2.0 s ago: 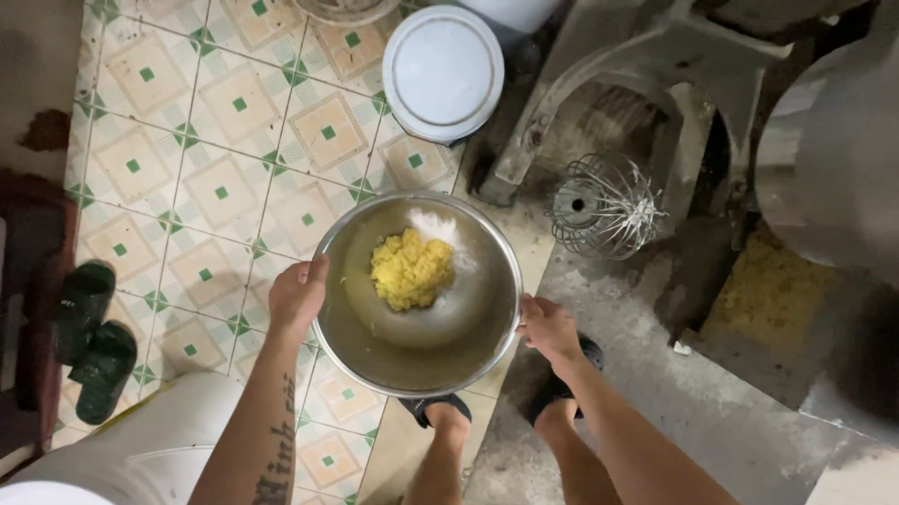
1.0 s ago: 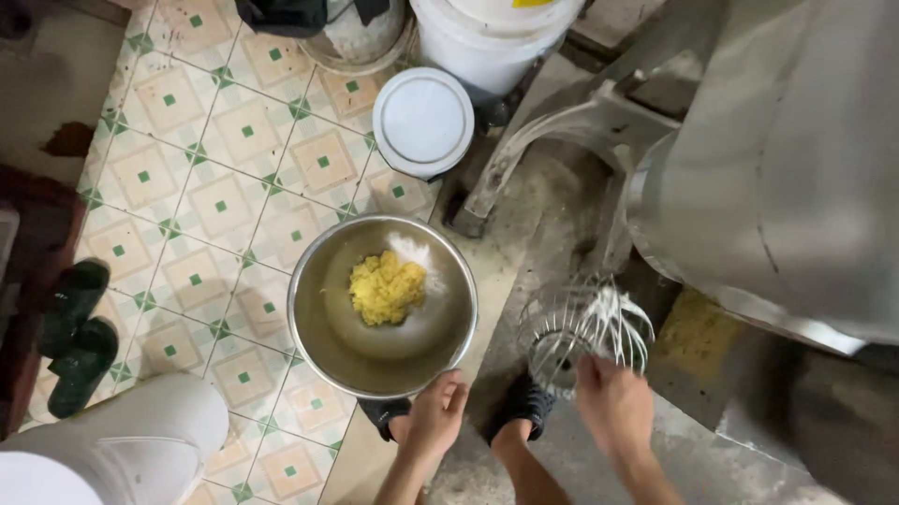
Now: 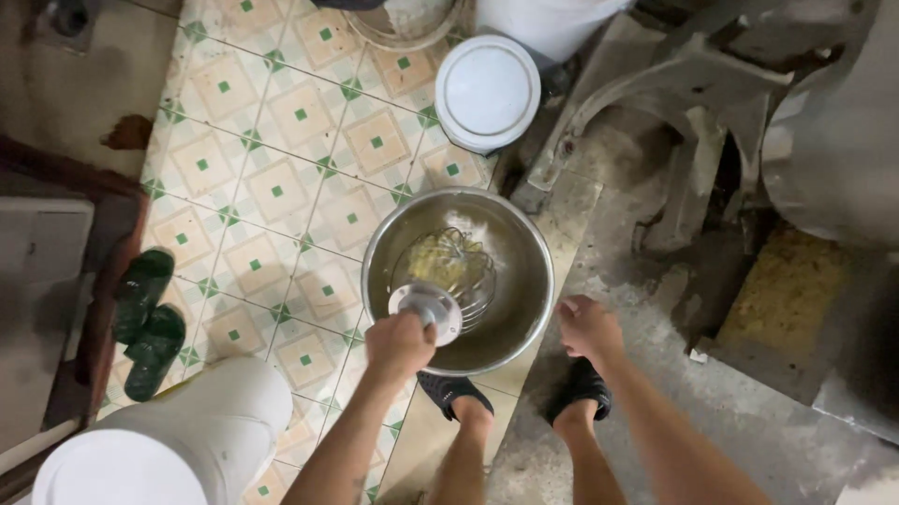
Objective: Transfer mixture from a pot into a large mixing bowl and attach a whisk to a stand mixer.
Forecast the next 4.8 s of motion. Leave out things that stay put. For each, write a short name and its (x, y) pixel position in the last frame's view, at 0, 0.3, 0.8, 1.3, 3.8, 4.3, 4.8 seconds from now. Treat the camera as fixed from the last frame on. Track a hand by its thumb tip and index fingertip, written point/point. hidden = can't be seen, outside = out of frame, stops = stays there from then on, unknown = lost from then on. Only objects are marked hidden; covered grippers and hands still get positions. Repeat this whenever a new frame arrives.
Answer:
large steel mixing bowl: (458, 281) (457, 283) (456, 287) (463, 299) (692, 224) hidden hidden
left hand: (438, 333)/(416, 341) (438, 329)/(432, 333) (441, 330)/(427, 332) (386, 254)/(380, 265) unknown
right hand: (563, 311)/(567, 308) (551, 302)/(551, 300) (547, 309)/(549, 309) (550, 313)/(550, 311) (738, 206)/(728, 214) (772, 237)/(765, 249) (683, 273)/(675, 277)

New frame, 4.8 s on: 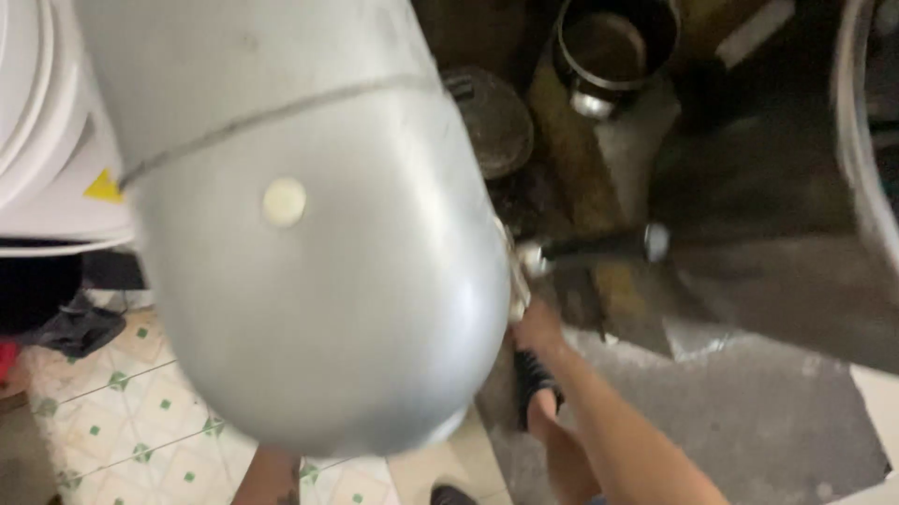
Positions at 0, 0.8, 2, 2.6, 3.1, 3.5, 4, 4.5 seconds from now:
large steel mixing bowl: hidden (432, 338) (429, 374) stops
wire whisk attachment: (447, 365) (447, 365) (424, 273) (422, 281) (443, 285) (442, 280) (444, 292) (440, 295)
left hand: (322, 467)/(299, 441) (332, 318)/(296, 296) (415, 246)/(432, 278) (398, 258)/(398, 252) (424, 281)/(411, 283) (397, 255)/(402, 269) (392, 252)/(403, 266) (389, 241)/(384, 237)
right hand: (515, 310)/(518, 312) (519, 253)/(538, 228) (431, 266)/(452, 241) (449, 260)/(453, 226) (462, 228)/(449, 209) (470, 245)/(473, 219) (481, 256)/(488, 226) (470, 283)/(490, 253)

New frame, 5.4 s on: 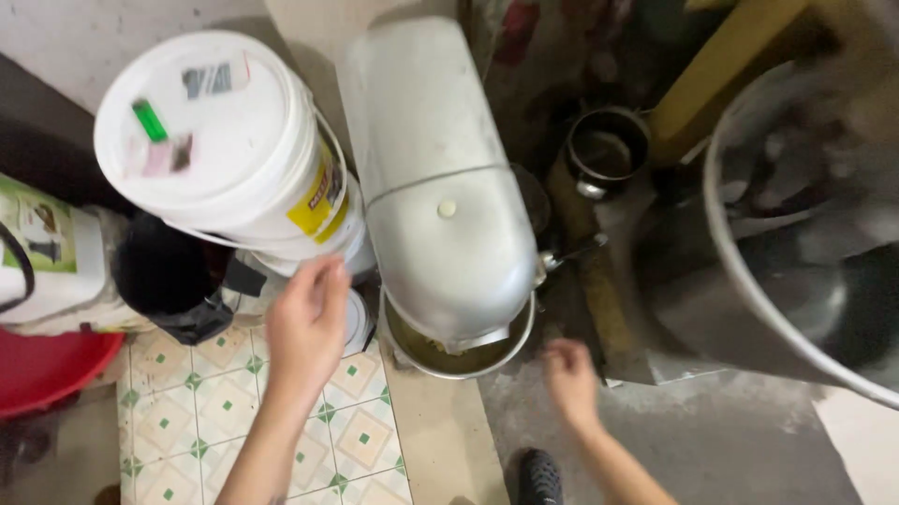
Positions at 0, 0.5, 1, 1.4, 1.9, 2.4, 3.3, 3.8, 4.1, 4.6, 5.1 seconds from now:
mixer crank wheel with black handle: hidden (505, 158) (496, 192) (489, 179) (493, 198) (491, 185) (488, 169) (481, 164) (492, 190) (489, 186) (490, 196)
left hand: (343, 277)/(340, 261) (468, 63)/(440, 16) (479, 73)/(448, 28) (480, 82)/(449, 35) (484, 83)/(448, 31) (481, 86)/(444, 32) (486, 88)/(448, 40) (488, 81)/(452, 31) (484, 89)/(448, 39) (481, 74)/(446, 35) (479, 77)/(446, 31)
right hand: (553, 356)/(555, 346) (556, 186)/(559, 166) (501, 202)/(507, 203) (496, 181)/(500, 186) (504, 201)/(510, 209) (499, 198)/(510, 189) (495, 179)/(505, 175) (487, 157)/(494, 163) (506, 190)/(511, 196) (498, 196)/(508, 192) (500, 198)/(505, 201)

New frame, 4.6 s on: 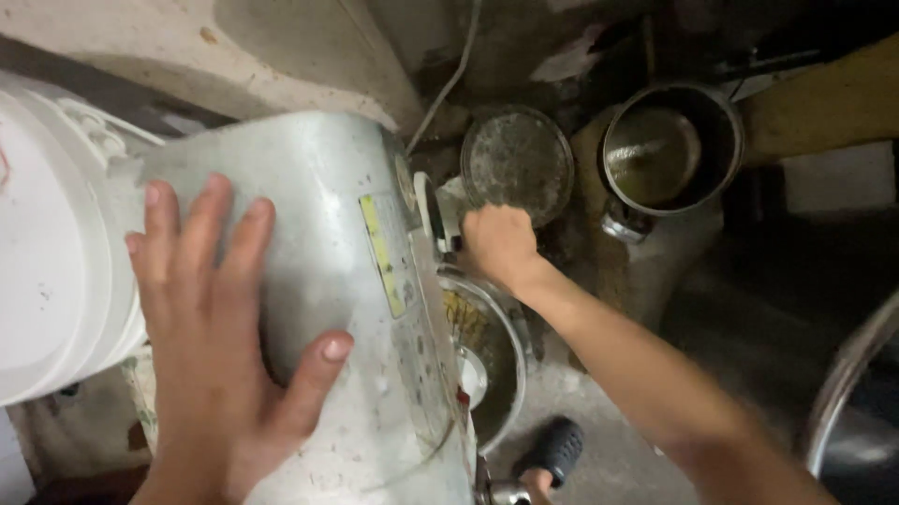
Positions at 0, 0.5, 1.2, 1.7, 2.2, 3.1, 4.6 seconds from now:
black mixer gear lever: (506, 494) (506, 494) (506, 494) (518, 490) outside outside hidden
left hand: (341, 332)/(266, 207) (345, 321)/(262, 204) (338, 315)/(246, 197) (327, 303)/(226, 191) (331, 308)/(237, 188) (263, 344)/(162, 217) unknown
right hand: (475, 249)/(490, 242) (481, 241)/(489, 243) (466, 269)/(490, 195) outside/(534, 497) (547, 496)/(554, 420) outside unknown

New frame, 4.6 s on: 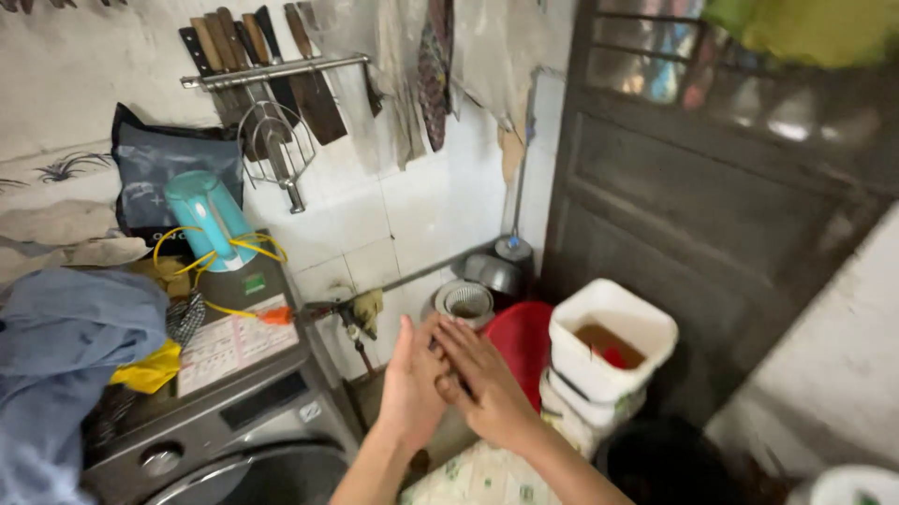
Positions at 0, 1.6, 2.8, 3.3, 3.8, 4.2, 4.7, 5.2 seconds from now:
bunch of translucent piping bags: (499, 56) (438, 10) (427, 25) (443, 29) (476, 33) (492, 36) (463, 32) (458, 36)
red striped cloth: (434, 73) (434, 73) (434, 73) (434, 73) (434, 73) (360, 20) (351, 15) (363, 14)
left hand: (402, 320)/(451, 310) (506, 76)/(506, 42) (414, 60)/(417, 69) (422, 67)/(428, 63) (429, 82)/(419, 59) (409, 46)/(417, 33) (380, 75)/(381, 67) (386, 71)/(378, 55)
right hand: (437, 379)/(438, 330) (467, 117)/(458, 92) (494, 51)/(504, 39) (485, 74)/(502, 59) (542, 29)/(549, 21) (569, 47)/(573, 46) (537, 47)/(537, 42) (525, 48)/(527, 38)

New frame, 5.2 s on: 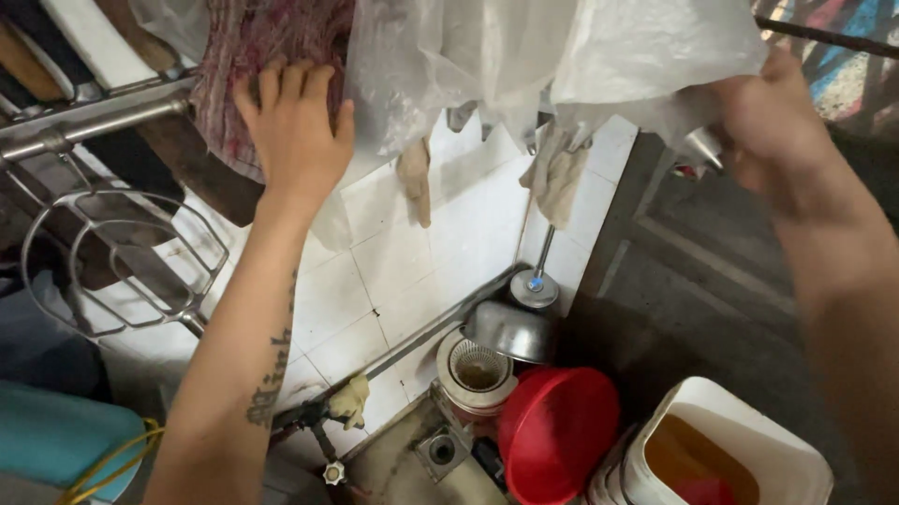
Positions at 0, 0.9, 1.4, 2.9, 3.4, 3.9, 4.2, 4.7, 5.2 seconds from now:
bunch of translucent piping bags: (555, 63) (519, 105) (462, 221) (523, 21) (521, 50) (557, 57) (556, 43) (549, 5) (549, 5)
red striped cloth: (267, 70) (291, 137) hidden hidden hidden hidden hidden hidden hidden
single translucent piping bag: hidden hidden hidden hidden hidden hidden hidden (705, 16) (769, 201)
left hand: (346, 104)/(325, 70) (389, 130)/(372, 92) (501, 226)/(467, 177) (527, 162)/(484, 142) (550, 130)/(465, 120) (571, 106)/(541, 131) (595, 104)/(480, 112) (617, 153)/(589, 87) (720, 205)/(658, 148)
right hand: (691, 75)/(681, 43) (625, 131)/(625, 99) (479, 238)/(480, 221) (601, 140)/(602, 114) (551, 147)/(537, 128) (591, 125)/(585, 132) (601, 121)/(596, 129) (637, 176)/(609, 175) (830, 377)/(783, 344)

